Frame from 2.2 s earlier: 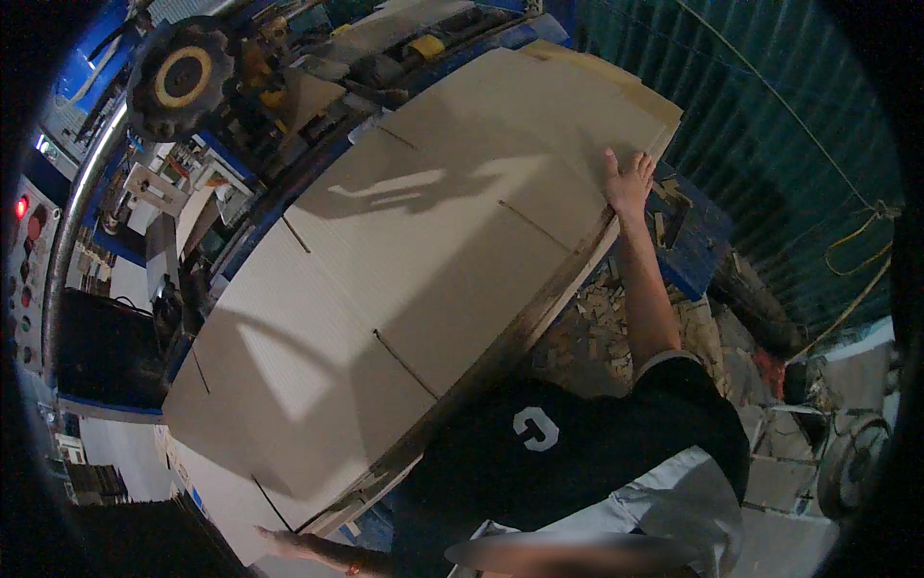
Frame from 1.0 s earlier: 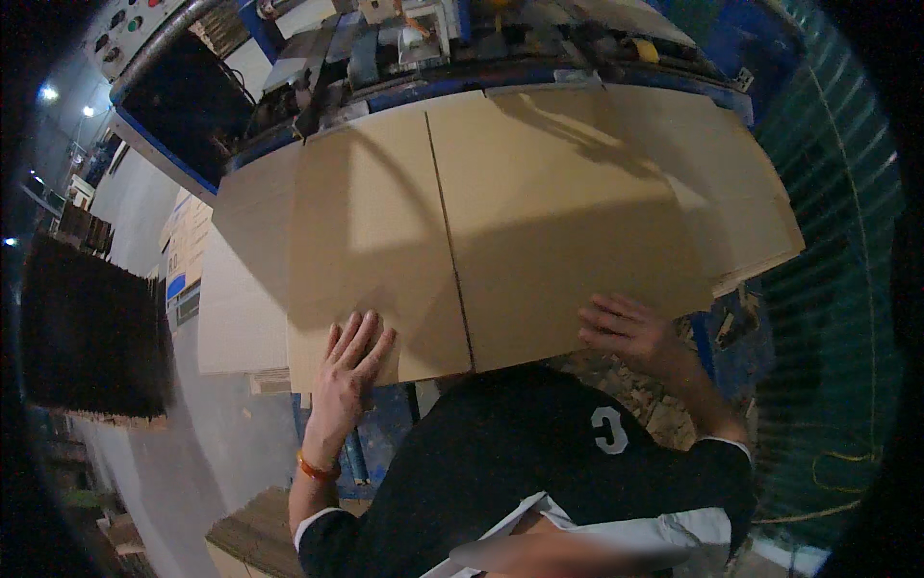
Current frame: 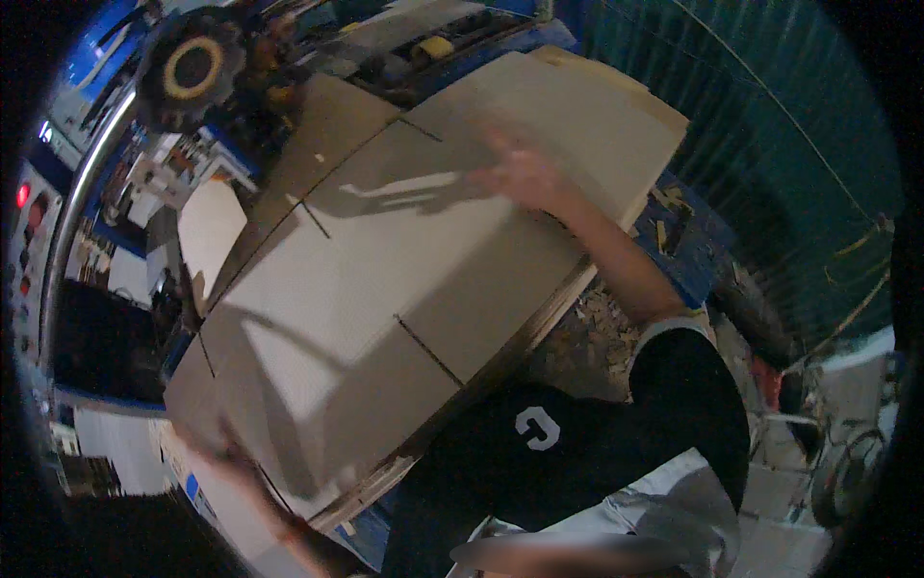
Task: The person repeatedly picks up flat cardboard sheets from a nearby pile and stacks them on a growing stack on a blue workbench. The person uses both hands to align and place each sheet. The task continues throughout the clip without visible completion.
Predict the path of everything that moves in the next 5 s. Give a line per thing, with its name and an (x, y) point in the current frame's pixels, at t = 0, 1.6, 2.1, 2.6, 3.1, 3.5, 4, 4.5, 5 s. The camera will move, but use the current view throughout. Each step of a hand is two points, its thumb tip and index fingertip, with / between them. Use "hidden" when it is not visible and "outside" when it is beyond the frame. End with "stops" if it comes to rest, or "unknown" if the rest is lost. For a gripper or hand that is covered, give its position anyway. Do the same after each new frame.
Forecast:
flat slotted cardboard sheet: (397, 275) (322, 318) (378, 317) (375, 307) (376, 288) (378, 293) (380, 291) (368, 302) (349, 275)
left hand: (221, 424)/(183, 420) (207, 513)/(197, 514) (347, 482)/(340, 451) (314, 471)/(288, 438) (221, 383)/(224, 378) (232, 374)/(241, 380) (233, 376)/(236, 381) (280, 412)/(238, 387) (339, 432)/(288, 393)
right hand: (479, 181)/(485, 129) (633, 23)/(633, 3) (553, 352)/(524, 356) (513, 222)/(497, 205) (483, 117)/(487, 119) (490, 123)/(493, 116) (496, 126)/(499, 116) (511, 196)/(489, 162) (530, 271)/(495, 224)

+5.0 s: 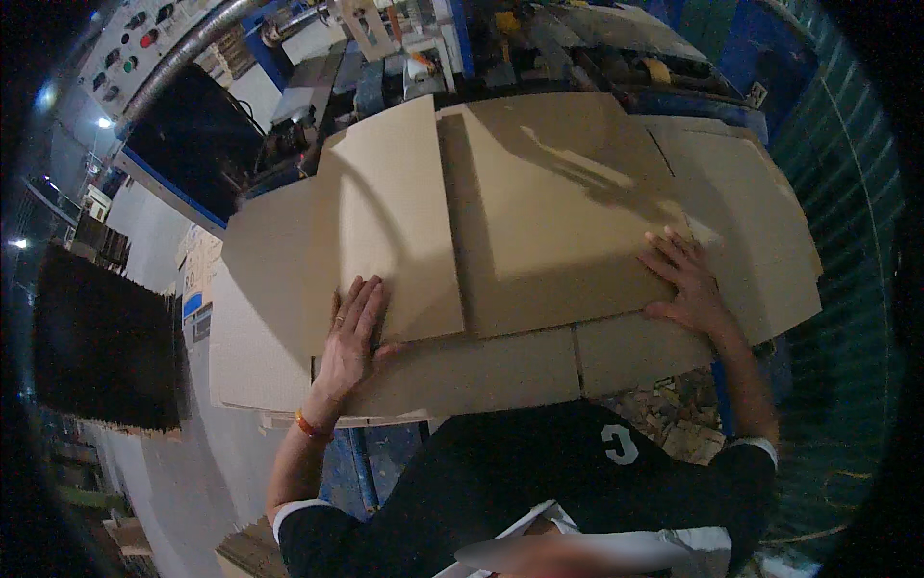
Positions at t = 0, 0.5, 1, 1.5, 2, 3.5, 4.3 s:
flat slotted cardboard sheet: (498, 217) (465, 121) hidden hidden hidden hidden hidden
flat slotted cardboard sheet: (498, 368) (498, 368) (552, 242) (509, 271) (510, 281) hidden hidden
flat slotted cardboard sheet: hidden hidden hidden hidden (258, 315) (561, 231) (509, 279)
left hand: (402, 347)/(380, 284) (389, 188)/(355, 154) (242, 379)/(229, 389) (196, 366)/(195, 353) (387, 400)/(404, 369) (262, 337)/(239, 326) (225, 387)/(223, 373)
right hand: (648, 313)/(645, 256) (601, 176)/(606, 140) (751, 282)/(780, 287) (813, 244)/(822, 227) (645, 384)/(636, 378) (742, 272)/(772, 281) (794, 318)/(813, 296)

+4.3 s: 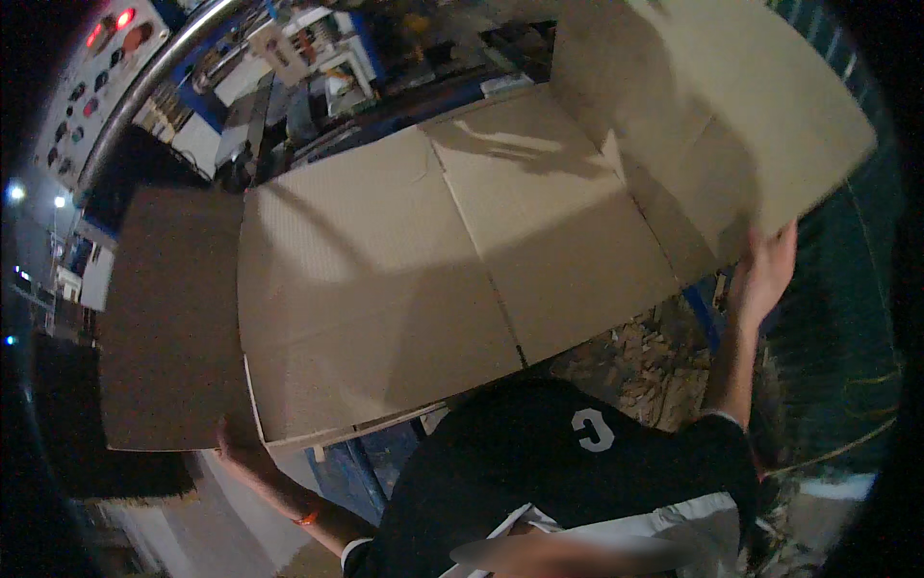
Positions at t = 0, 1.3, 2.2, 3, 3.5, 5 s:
flat slotted cardboard sheet: (455, 260) (419, 238) (409, 240) (427, 236) (424, 236) (385, 118)
left hand: (218, 425)/(214, 413) (261, 260)/(272, 272) (273, 255)/(281, 276) (268, 257)/(271, 272) (270, 256)/(251, 251) (288, 239)/(266, 206)
right hand: (754, 231)/(769, 206) (622, 120)/(627, 123) (626, 128)/(628, 133) (618, 125)/(620, 132) (605, 135)/(615, 116) (533, 158)/(527, 122)

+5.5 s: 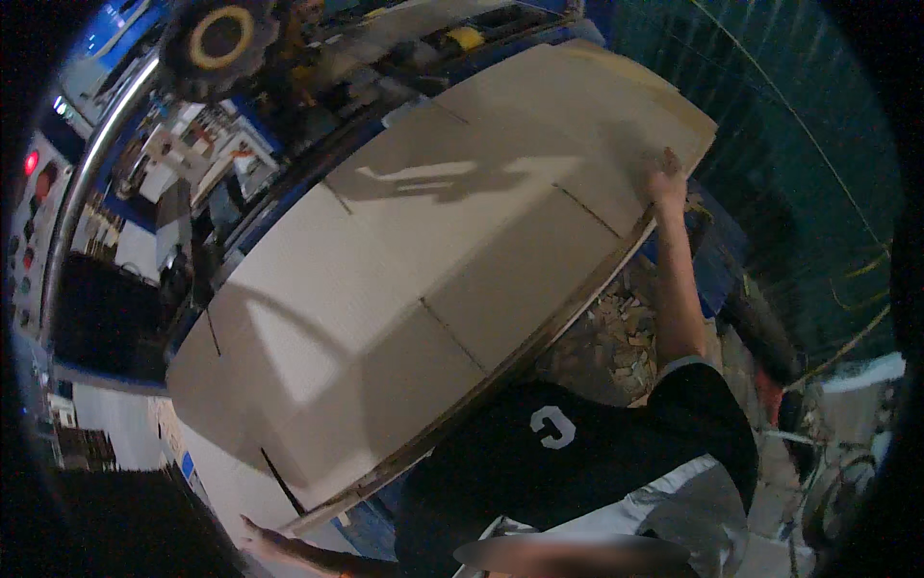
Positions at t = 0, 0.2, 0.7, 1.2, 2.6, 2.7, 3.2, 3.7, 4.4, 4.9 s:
flat slotted cardboard sheet: (404, 267) (393, 301) (395, 331) (382, 298) (218, 189) hidden hidden hidden hidden hidden
flat slotted cardboard sheet: hidden hidden (609, 125) (609, 125) (399, 274) (401, 279) (376, 313) (382, 339) (359, 288) (315, 168)
left hand: (242, 518)/(235, 529) (225, 556)/(217, 542) (321, 506)/(297, 493) (344, 454)/(340, 423) (243, 514)/(237, 522) (240, 507)/(231, 528) (169, 508)/(154, 502) (254, 529)/(242, 519) (322, 429)/(318, 391) (249, 297)/(219, 269)
right hand: (649, 161)/(670, 147) (679, 138)/(691, 120) (597, 324)/(589, 314) (561, 307)/(538, 313) (643, 168)/(662, 147) (640, 160)/(658, 143) (670, 152)/(687, 149) (691, 217)/(701, 194) (538, 288)/(501, 243) (432, 170)/(420, 142)

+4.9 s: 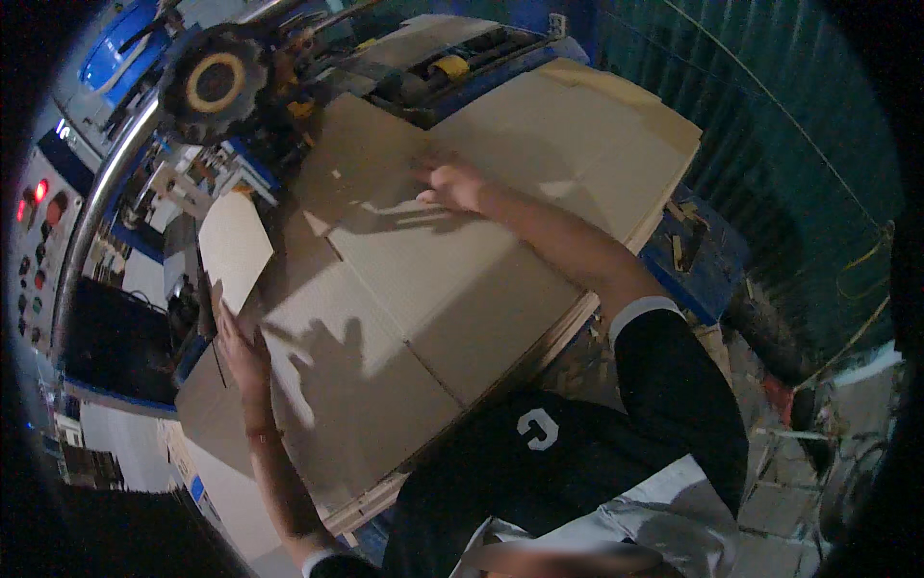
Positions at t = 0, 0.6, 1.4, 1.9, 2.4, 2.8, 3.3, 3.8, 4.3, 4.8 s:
flat slotted cardboard sheet: (411, 303) (423, 277) (410, 368) (388, 320) (320, 236) (275, 204) hidden hidden hidden hidden
flat slotted cardboard sheet: hidden hidden (585, 156) (585, 156) (585, 156) (365, 322) (343, 299) (193, 161) (248, 550) (304, 481)
left hand: (254, 326)/(224, 299) (252, 520)/(240, 523) (288, 533)/(278, 525) (346, 483)/(341, 448) (267, 364)/(244, 328) (408, 422)/(381, 385) (427, 452)/(389, 430) (351, 486)/(275, 465) (263, 577)/(260, 553) (262, 548)/(253, 542)
right hand: (425, 199)/(412, 172) (624, 178)/(658, 164) (597, 323)/(583, 297) (543, 357)/(513, 342) (442, 224)/(420, 195) (369, 185)/(367, 169) (367, 111)/(383, 106) unknown

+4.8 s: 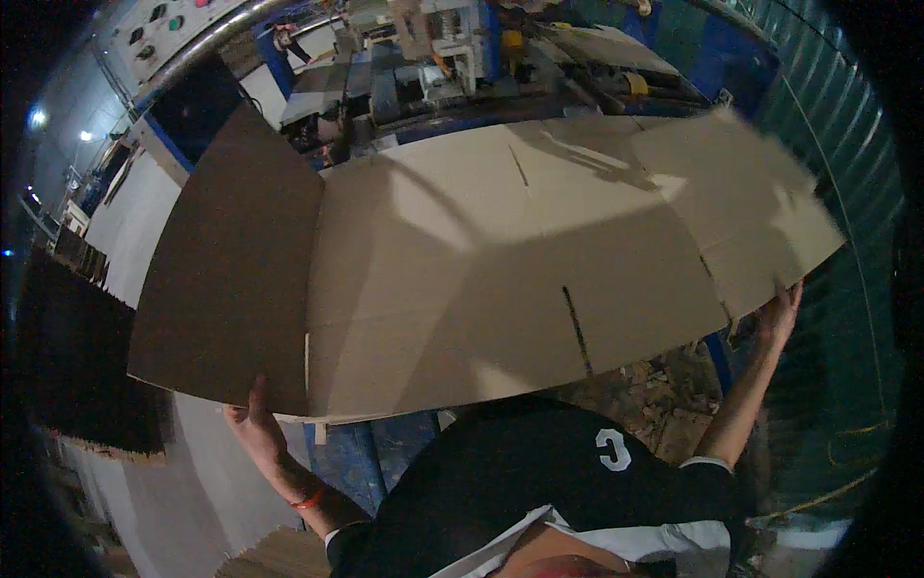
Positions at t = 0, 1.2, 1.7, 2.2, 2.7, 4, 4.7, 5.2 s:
flat slotted cardboard sheet: (484, 267) (503, 145) (478, 84) hidden hidden hidden hidden hidden
flat slotted cardboard sheet: (329, 300) (329, 300) (329, 300) (528, 215) (545, 224) (500, 172) (490, 86) hidden
flat slotted cardboard sheet: hidden hidden hidden hidden hidden (504, 305) (504, 305) (551, 230)
left hand: (257, 383)/(248, 373) (391, 239)/(405, 192) (311, 296)/(261, 289) (262, 342)/(219, 369) (220, 398)/(179, 393) (373, 247)/(379, 203) (317, 256)/(292, 232) (275, 344)/(249, 356)
right hand: (781, 283)/(789, 269) (616, 212)/(604, 188) (698, 209)/(711, 190) (731, 241)/(749, 244) (785, 242)/(785, 235) (576, 258)/(565, 217) (684, 171)/(692, 160) (776, 233)/(781, 238)

